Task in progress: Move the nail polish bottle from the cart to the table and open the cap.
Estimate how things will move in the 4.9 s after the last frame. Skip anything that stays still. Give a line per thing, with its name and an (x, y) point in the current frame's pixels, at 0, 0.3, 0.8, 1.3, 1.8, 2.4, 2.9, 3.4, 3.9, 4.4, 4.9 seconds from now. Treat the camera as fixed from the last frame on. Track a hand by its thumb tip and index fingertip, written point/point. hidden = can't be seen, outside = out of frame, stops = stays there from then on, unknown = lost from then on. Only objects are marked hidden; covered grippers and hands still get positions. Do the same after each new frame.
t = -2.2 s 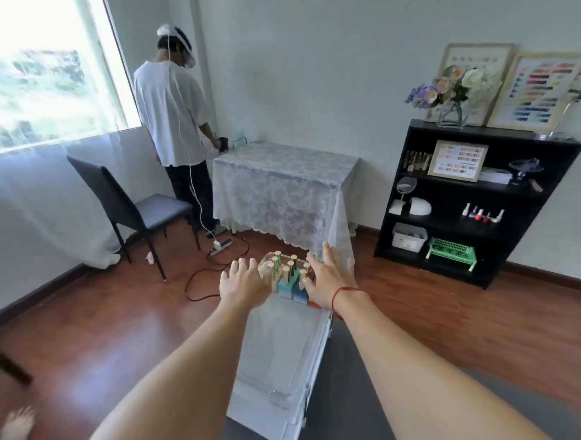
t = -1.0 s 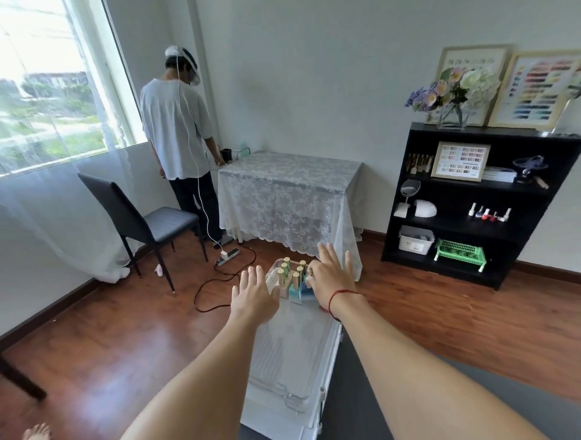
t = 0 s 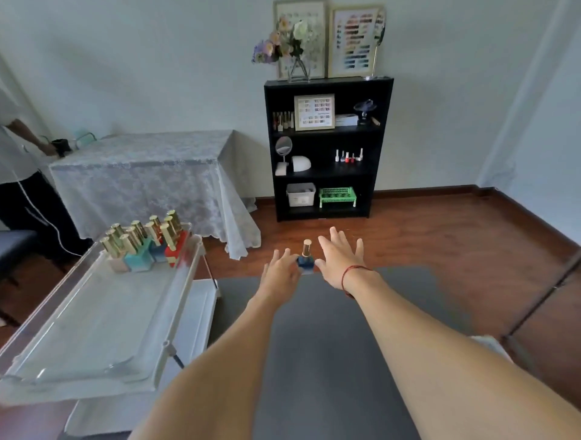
blue nail polish bottle: (306, 264) (311, 293) (315, 334) (320, 327) (323, 328) (323, 328) (322, 327) (324, 328) stops
gold nail polish cap with brush: (307, 248) (312, 277) (315, 311) (320, 302) stops
left hand: (295, 267)/(301, 263) (307, 295)/(311, 286) (308, 331)/(311, 316) (312, 322)/(314, 307) (321, 316)/(324, 301) (323, 316)/(324, 304) (318, 315)/(322, 306) (322, 316)/(325, 303) (326, 318)/(325, 302) (325, 319)/(322, 298) (324, 318)/(323, 298)
right hand: (320, 256)/(320, 235) (319, 292)/(316, 282) (324, 328)/(319, 314) (325, 324)/(323, 309) (325, 324)/(321, 309) (326, 323)/(322, 309) (327, 324)/(325, 305) (327, 324)/(324, 308) (325, 325)/(328, 301) stops

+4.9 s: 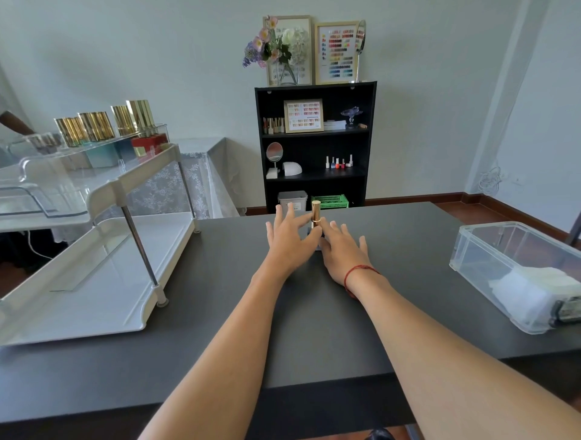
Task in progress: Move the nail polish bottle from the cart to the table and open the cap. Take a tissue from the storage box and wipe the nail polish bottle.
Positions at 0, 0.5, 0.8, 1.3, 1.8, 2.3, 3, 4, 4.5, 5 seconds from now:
gold nail polish cap with brush: (316, 211) (316, 212) (313, 203) (302, 190) (280, 211) (278, 225) (275, 231) stops
clear plastic storage box: (521, 275) (521, 275) (521, 275) (521, 275) (521, 275) (521, 275) (521, 275) (521, 275) (521, 275) (476, 267)
left hand: (318, 225)/(316, 208) (317, 223)/(317, 211) (318, 215)/(313, 210) (313, 201)/(307, 197) (293, 207)/(290, 202) (283, 224)/(276, 219) (278, 231)/(272, 230) (292, 226)/(249, 206) (472, 226)/(425, 208) (450, 234)/(419, 240)
right hand: (320, 237)/(320, 218) (320, 236)/(321, 217) (319, 236)/(316, 218) (320, 235)/(320, 217) (321, 235)/(321, 217) (322, 235)/(321, 218) (319, 234)/(316, 216) (344, 227)/(349, 202) (526, 213)/(529, 193) (509, 229)/(504, 213)

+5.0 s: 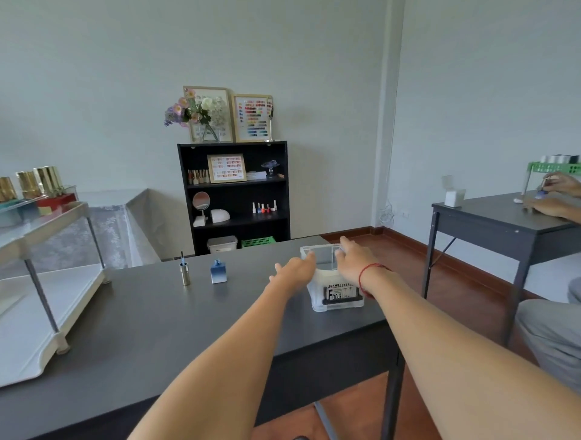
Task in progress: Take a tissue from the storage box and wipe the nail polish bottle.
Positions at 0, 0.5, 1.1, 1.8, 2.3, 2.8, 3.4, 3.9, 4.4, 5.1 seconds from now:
white tissue: hidden hidden hidden (317, 250) (318, 250) (320, 235) (314, 225) (319, 236) (329, 219) (241, 230)
clear plastic storage box: (332, 279) (322, 264) (322, 264) (320, 274) stops
left hand: (310, 257)/(298, 265) (298, 244)/(296, 240) (298, 245)/(296, 240) (293, 254)/(292, 269) (310, 241)/(311, 238) (312, 224)/(314, 225) (304, 222)/(307, 233) (305, 224)/(308, 246) (308, 247)/(308, 263) (231, 229)/(237, 238)
right hand: (340, 248)/(342, 239) (320, 257)/(320, 269) (326, 271)/(337, 257) (322, 244)/(318, 245) (318, 239)/(316, 241) (316, 229)/(318, 231) (319, 219)/(319, 213) (325, 229)/(322, 225) (338, 212)/(335, 211) (239, 228)/(245, 227)

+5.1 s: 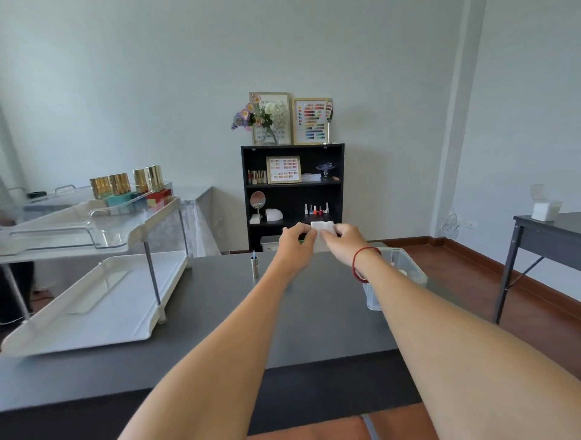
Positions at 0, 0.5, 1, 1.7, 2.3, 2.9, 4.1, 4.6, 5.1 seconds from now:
white tissue: (322, 230) (307, 250) (315, 254) (307, 253) stops
left hand: (313, 229)/(318, 237) (292, 246)/(294, 244) (294, 274)/(286, 264) (305, 267)/(299, 259) (305, 266)/(303, 258) stops
right hand: (322, 229)/(325, 228) (307, 246)/(313, 240) (319, 250)/(318, 255) (309, 259)/(308, 255) stops

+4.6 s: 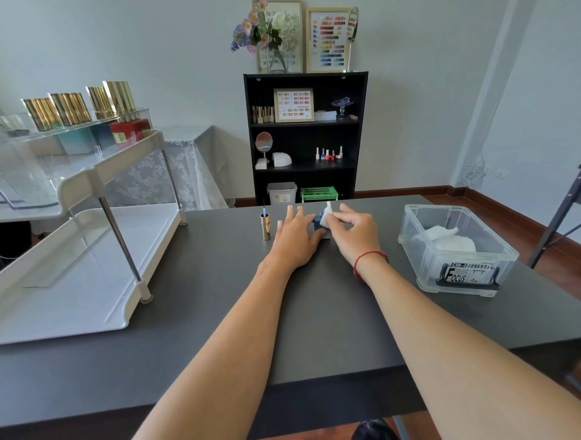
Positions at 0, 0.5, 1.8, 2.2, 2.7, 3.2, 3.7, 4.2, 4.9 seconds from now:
blue nail polish bottle: (320, 224) (317, 227) (317, 227) (320, 228) (323, 225) (322, 225) (314, 204) (316, 196) (316, 198)
white tissue: (327, 215) (322, 213) (322, 211) (327, 213) (324, 212) (323, 214) (320, 195) stops
left hand: (323, 227)/(317, 217) (320, 228)/(317, 213) (322, 227)/(319, 218) (330, 230)/(320, 222) (322, 232)/(317, 214) (328, 231)/(321, 216) (321, 212)/(316, 195) stops
right hand: (328, 215)/(325, 211) (323, 214)/(321, 210) (322, 215)/(322, 207) (327, 217)/(327, 212) (328, 218)/(325, 208) (327, 217)/(324, 208) (318, 203)/(320, 189) (320, 197)/(321, 182) (323, 199)/(323, 185)

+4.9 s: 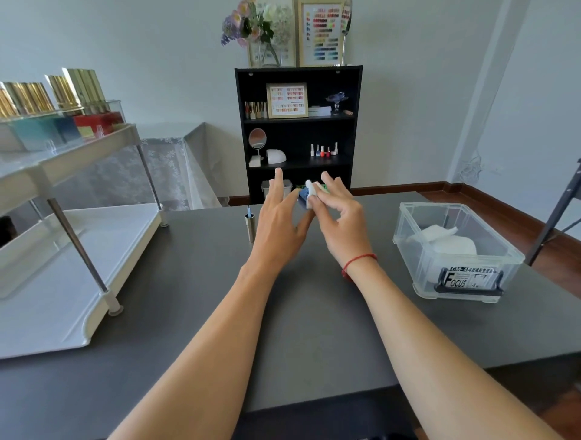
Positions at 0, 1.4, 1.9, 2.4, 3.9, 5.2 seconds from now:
left hand: (313, 208)/(308, 192) (315, 212)/(312, 193) (314, 209)/(309, 193) (316, 219)/(309, 190) (316, 212)/(313, 203) (315, 211)/(307, 207)

